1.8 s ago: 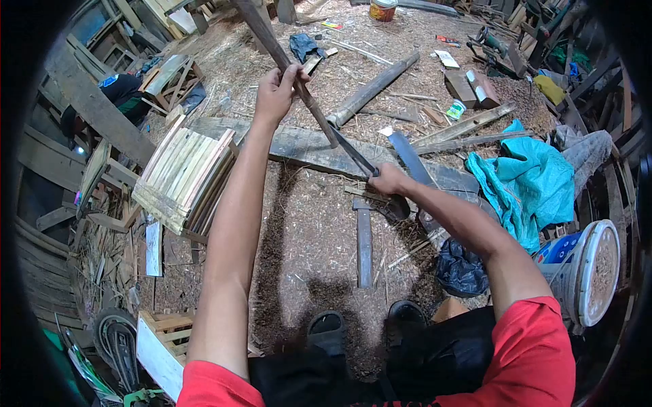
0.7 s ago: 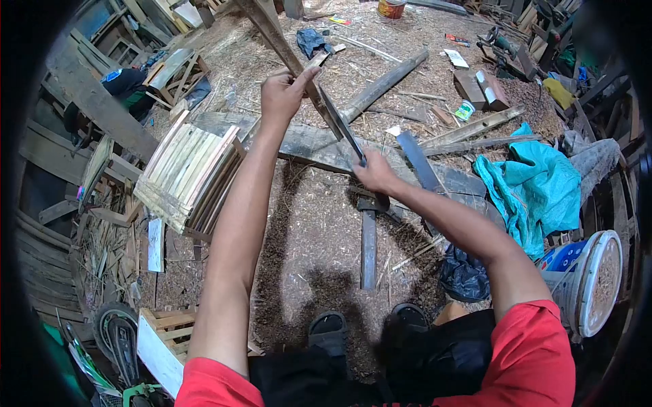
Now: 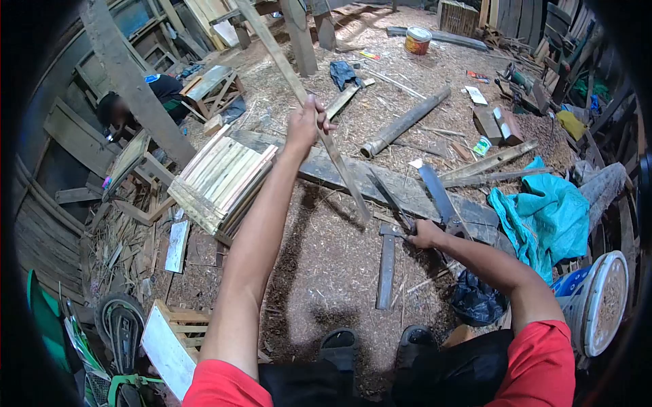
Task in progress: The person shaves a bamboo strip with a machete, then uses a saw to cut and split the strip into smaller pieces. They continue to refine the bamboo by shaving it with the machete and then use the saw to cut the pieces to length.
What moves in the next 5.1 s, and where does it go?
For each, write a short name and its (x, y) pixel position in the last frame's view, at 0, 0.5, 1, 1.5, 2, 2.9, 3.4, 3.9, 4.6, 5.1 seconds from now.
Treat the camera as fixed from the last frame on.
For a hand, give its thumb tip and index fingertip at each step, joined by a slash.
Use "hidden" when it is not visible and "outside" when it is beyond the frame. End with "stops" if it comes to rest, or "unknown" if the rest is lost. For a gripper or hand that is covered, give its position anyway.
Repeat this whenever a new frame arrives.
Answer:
long thin bamboo strip: (308, 104) (355, 122) (366, 158) (300, 176) (267, 228) (272, 234) (273, 234) (277, 231) (273, 231) (279, 225)
machete with black handle: (401, 216) (390, 226) stops
left hand: (310, 94)/(322, 109) (351, 132)/(357, 140) (364, 172)/(363, 171) (237, 178)/(237, 178) (194, 184)/(182, 181) (200, 185)/(188, 179) stops
right hand: (407, 239)/(415, 228) (389, 173)/(393, 176) (370, 139)/(370, 147) (286, 156)/(287, 163) (239, 215)/(245, 221) (239, 215)/(247, 220) (230, 210)/(233, 219) (231, 210)/(243, 217) (231, 211)/(237, 223) (235, 208)/(246, 212)

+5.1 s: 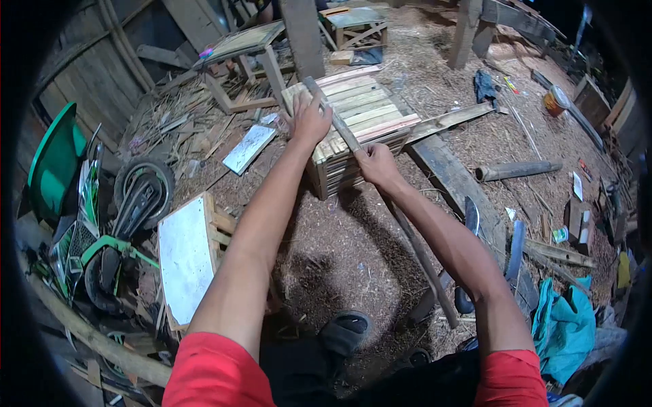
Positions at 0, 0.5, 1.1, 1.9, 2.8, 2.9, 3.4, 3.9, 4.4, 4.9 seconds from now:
long thin bamboo strip: (385, 193) (464, 177) (511, 239) (487, 231) (486, 203) (480, 202) (487, 193) (509, 226) (506, 225) (514, 232)
hand saw: (514, 259) (514, 259) (514, 259) (514, 259) (493, 265) (489, 266) (508, 269) (515, 244) (501, 240) (523, 243)
left hand: (328, 107)/(317, 90) (442, 176)/(446, 163) (495, 227)/(488, 211) (460, 228)/(447, 226) (464, 207)/(449, 209) (461, 204)/(446, 206) (474, 195)/(459, 194) (484, 216)/(473, 206) (483, 215)/(473, 212) (498, 220)/(490, 214)
right hand: (355, 151)/(360, 160) (453, 185)/(459, 186) (500, 233)/(503, 232) (471, 290)/(477, 284) (482, 280)/(491, 276) (479, 282)/(486, 277) (501, 295)/(507, 287) (487, 278)/(495, 272) (474, 272)/(482, 267) (497, 268)/(505, 262)

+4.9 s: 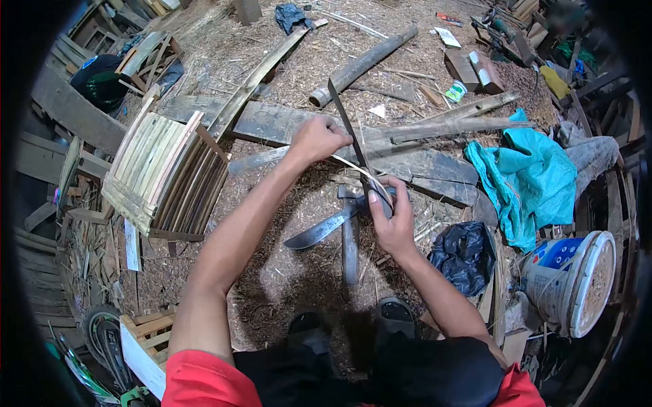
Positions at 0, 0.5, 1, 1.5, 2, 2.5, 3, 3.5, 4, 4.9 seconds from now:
long thin bamboo strip: (377, 136) (376, 135) (347, 120) (369, 105) (349, 102) (319, 91) (293, 57) (272, 78) (318, 121) (342, 121)
machete with black handle: (339, 218) (339, 218) (339, 218) (339, 218) (339, 218) (339, 218) (339, 218) (339, 218) (339, 218) (356, 226)
hand saw: (362, 161) (430, 134) (440, 194) (430, 177) (428, 168) (452, 140) (445, 129) (447, 108) (391, 151) (397, 154)
left hand: (346, 140)/(334, 140) (341, 155)/(328, 146) (311, 154)/(299, 145) (329, 131)/(318, 121) (315, 131)/(305, 118) (310, 95)/(304, 90) (278, 64)/(270, 59) (260, 85)/(261, 78) (290, 147)/(284, 146) (313, 151)/(305, 144)
right hand: (374, 196)/(382, 181) (424, 179)/(435, 164) (437, 221)/(443, 215) (435, 166)/(431, 165) (409, 196)/(432, 165) (471, 147)/(495, 112) (466, 128)/(465, 119) (459, 120)/(474, 117) (396, 196)/(411, 183) (403, 217)/(394, 204)

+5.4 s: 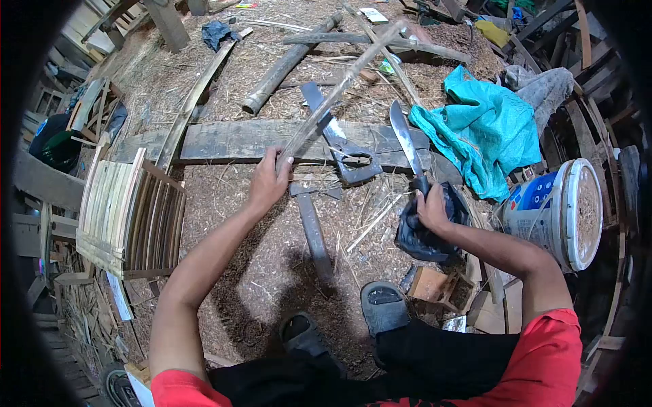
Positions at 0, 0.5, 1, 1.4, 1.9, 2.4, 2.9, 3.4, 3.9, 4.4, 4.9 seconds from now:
long thin bamboo strip: (321, 112) (285, 132) (267, 99) (245, 97) (274, 99) (291, 118) (292, 124) (295, 122) (289, 125) (296, 121) (298, 119)
hand saw: (338, 137) (330, 130) (351, 116) (308, 153) (325, 135) (346, 154) (316, 166) (316, 166) (336, 186) (309, 168) (294, 159)
left hand: (288, 158)/(281, 148) (268, 150)/(264, 139) (252, 120)/(247, 113) (231, 122)/(225, 115) (257, 120)/(253, 111) (274, 133)/(269, 125) (268, 140)/(264, 131) (268, 139)/(265, 130) (267, 140)/(264, 133) (278, 132)/(275, 124) (278, 131)/(277, 125)
right hand: (418, 193)/(431, 177) (345, 188)/(347, 165) (358, 140)/(364, 134) (329, 180)/(333, 167) (337, 162)/(346, 154) (364, 181)/(388, 184) (349, 189)/(339, 195) (325, 190)/(343, 180) (343, 221)/(339, 215) (314, 200)/(318, 210) (299, 187)/(305, 199)

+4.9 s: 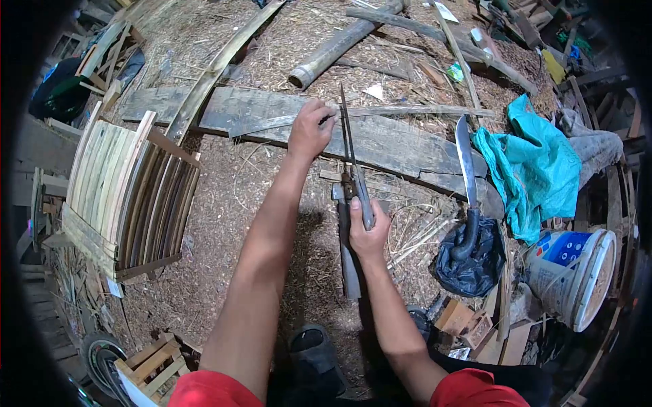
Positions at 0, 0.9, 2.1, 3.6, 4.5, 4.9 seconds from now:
hand saw: (354, 163) (352, 168) (351, 146) (349, 155) (350, 141) (352, 138)
right hand: (354, 200)/(357, 214) (353, 203)/(352, 216) (352, 181)/(352, 187) (348, 189)/(348, 195) (349, 173)/(348, 187) (354, 171)/(353, 177)

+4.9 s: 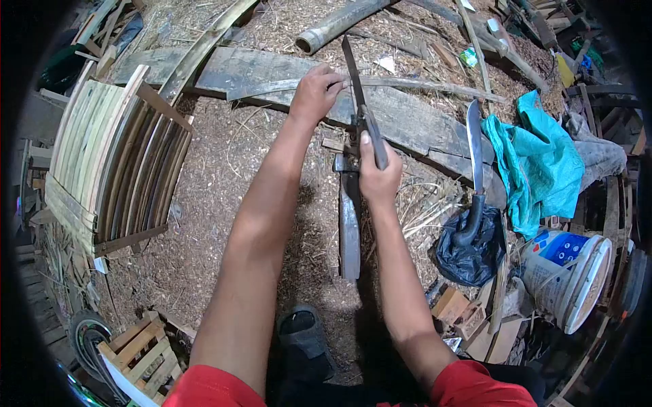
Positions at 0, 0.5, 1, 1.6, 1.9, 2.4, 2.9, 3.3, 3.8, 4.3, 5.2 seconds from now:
hand saw: (363, 106) (367, 113) (356, 104) (374, 123) (369, 124) (362, 93) (367, 122) (370, 126) (358, 91) (357, 98) (360, 99)
left hand: (344, 86)/(343, 81) (341, 69)/(338, 67) (344, 63)/(334, 58) (340, 76)/(340, 62) (340, 72)/(339, 59) (341, 76)/(340, 65) (341, 75)/(339, 65) (340, 76)/(339, 66) (342, 76)/(340, 66) (337, 58)/(331, 64) (338, 63)/(334, 61)
right hand: (363, 141)/(360, 147) (371, 146)/(371, 164) (356, 135)/(354, 152) (376, 158)/(369, 165) (371, 150)/(366, 161) (365, 128)/(362, 141) (368, 160)/(362, 159) (373, 161)/(365, 161) (361, 128)/(359, 145) stops

